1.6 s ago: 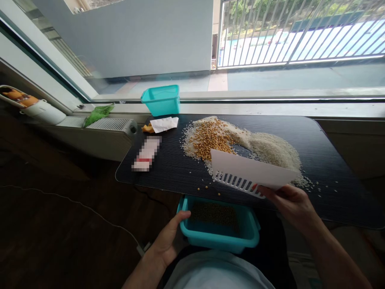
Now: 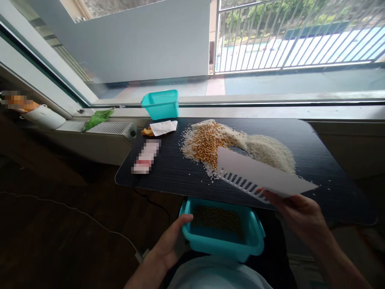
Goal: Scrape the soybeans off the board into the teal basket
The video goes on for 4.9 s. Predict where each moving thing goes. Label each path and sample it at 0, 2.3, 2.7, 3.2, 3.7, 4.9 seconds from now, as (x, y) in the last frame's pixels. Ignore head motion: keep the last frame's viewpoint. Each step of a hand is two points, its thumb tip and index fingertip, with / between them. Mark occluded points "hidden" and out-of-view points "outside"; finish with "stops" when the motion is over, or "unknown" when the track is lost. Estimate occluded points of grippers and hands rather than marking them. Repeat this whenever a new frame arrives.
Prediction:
white slotted plastic scraper: (260, 177) (277, 161) (273, 164) (275, 181) (265, 163) (264, 170)
teal basket with dark contents: (221, 229) hidden (244, 237) (243, 235) hidden (237, 233)
right hand: (260, 193)/(258, 187) (288, 174)/(286, 175) (286, 177)/(283, 177) (286, 197)/(281, 196) (274, 175)/(273, 175) (275, 183)/(273, 180)

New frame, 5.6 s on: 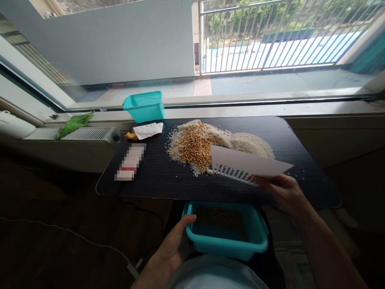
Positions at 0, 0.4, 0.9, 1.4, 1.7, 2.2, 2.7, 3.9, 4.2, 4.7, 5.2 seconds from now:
white slotted plastic scraper: (247, 165) (240, 164) (243, 166) (232, 172) (231, 172) (232, 173) (233, 172) (242, 158) (231, 162) (231, 169) (246, 175)
teal basket with dark contents: (225, 229) (224, 228) (216, 222) (215, 218) (215, 214) (210, 216) (210, 210) (210, 213) (210, 216) stops
left hand: (196, 213)/(203, 212) (194, 212)/(200, 212) (186, 210)/(193, 211) (188, 209)/(196, 208) (189, 204)/(195, 204) (187, 205)/(189, 210) (188, 193)/(187, 195) (184, 204)/(188, 199) (183, 202)/(188, 202) (183, 204)/(189, 204) (183, 216)/(187, 207)
right hand: (253, 177)/(253, 178) (247, 175)/(248, 175) (247, 177)/(247, 177) (245, 185)/(241, 178) (243, 184)/(239, 177) (244, 181)/(239, 178) (245, 180)/(240, 177) (250, 168)/(247, 169) (240, 171)/(237, 170) (243, 178)/(240, 175) (257, 186)/(255, 183)

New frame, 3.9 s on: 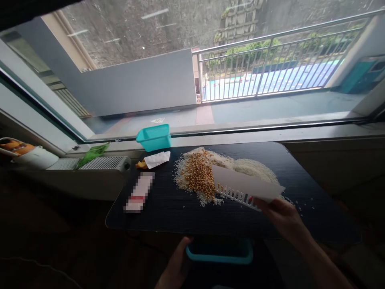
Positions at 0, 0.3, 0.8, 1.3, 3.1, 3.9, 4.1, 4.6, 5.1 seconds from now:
white slotted plastic scraper: (245, 187) (235, 191) (236, 199) (252, 206) (242, 194) (243, 198) (240, 196) (239, 199) (233, 200)
teal basket with dark contents: (219, 250) (219, 254) (221, 257) (222, 255) (223, 258) (223, 257) (222, 257) (221, 257) (219, 256)
left hand: (191, 239)/(195, 233) (190, 236)/(195, 236) (189, 239)/(196, 239) (190, 255)/(194, 242) (191, 236)/(198, 236) (197, 239)/(202, 236) (197, 239)/(201, 235) (196, 239)/(200, 237) (193, 240)/(197, 236)
right hand: (254, 199)/(252, 198) (244, 201)/(242, 199) (249, 209)/(246, 205) (263, 218)/(262, 215) (247, 206)/(246, 206) (251, 210)/(249, 210) (248, 208)/(248, 209) (246, 209)/(246, 211) (241, 211)/(240, 212)

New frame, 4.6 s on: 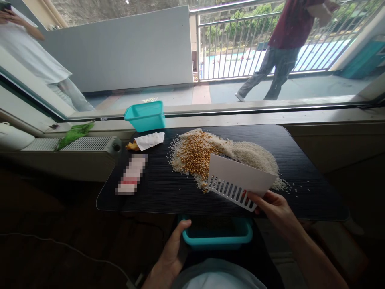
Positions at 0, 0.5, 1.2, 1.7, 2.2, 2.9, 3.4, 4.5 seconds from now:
white slotted plastic scraper: (238, 181) (232, 182) (210, 194) (242, 183) (240, 179) (233, 179) (238, 184) (233, 182)
teal basket with dark contents: (217, 233) (214, 232) (202, 231) (205, 232) (211, 233) (211, 233) (210, 232) (207, 232)
left hand: (192, 218)/(196, 216) (190, 219)/(193, 215) (178, 222)/(183, 217) (181, 221)/(185, 218) (186, 221)/(190, 220) (186, 221)/(190, 218) (186, 221)/(189, 217) (183, 221)/(187, 217)
right hand: (246, 192)/(245, 192) (241, 194)/(238, 194) (222, 204)/(220, 205) (247, 202)/(243, 204) (245, 195)/(241, 195) (239, 195)/(235, 195) (244, 200)/(240, 201) (241, 197)/(236, 198)

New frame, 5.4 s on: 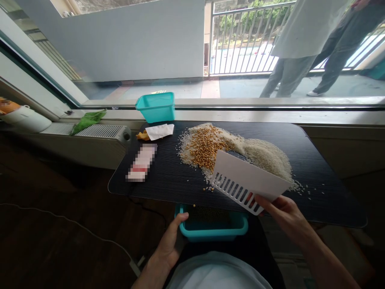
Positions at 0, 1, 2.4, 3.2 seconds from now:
white slotted plastic scraper: (246, 181) (220, 186) (265, 174) (254, 178)
teal basket with dark contents: (212, 224) (202, 220) (225, 229) (229, 227)
left hand: (189, 212)/(192, 208) (178, 210)/(184, 207) (200, 212)/(204, 212) (202, 209)/(209, 212)
right hand: (254, 197)/(249, 198) (228, 199)/(223, 195) (270, 189)/(267, 187) (263, 191)/(256, 186)

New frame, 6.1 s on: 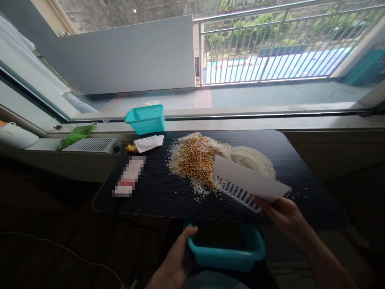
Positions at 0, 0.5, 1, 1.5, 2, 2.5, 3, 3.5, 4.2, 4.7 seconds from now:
white slotted plastic scraper: (246, 183) (247, 184) (247, 189) (258, 212) (210, 207) (231, 203) (248, 176) (274, 171) (239, 182) (229, 188)
teal basket with dark contents: (226, 246) (228, 247) (225, 247) (222, 246) (208, 241) (208, 240) (212, 242) (219, 244) (221, 245) (223, 245)
left hand: (195, 225)/(200, 223) (198, 224)/(205, 225) (195, 225)/(201, 224) (193, 225)/(201, 224) (181, 226)/(189, 224) (182, 224)/(188, 222) (187, 223)/(191, 223) (194, 224)/(198, 224) unknown
right hand: (254, 199)/(253, 200) (256, 200)/(255, 202) (257, 205)/(253, 205) (269, 227)/(267, 226) (224, 220)/(219, 220) (239, 222)/(234, 215) (250, 194)/(248, 195) (274, 187)/(271, 193) (247, 195)/(243, 191) (238, 201)/(233, 196)

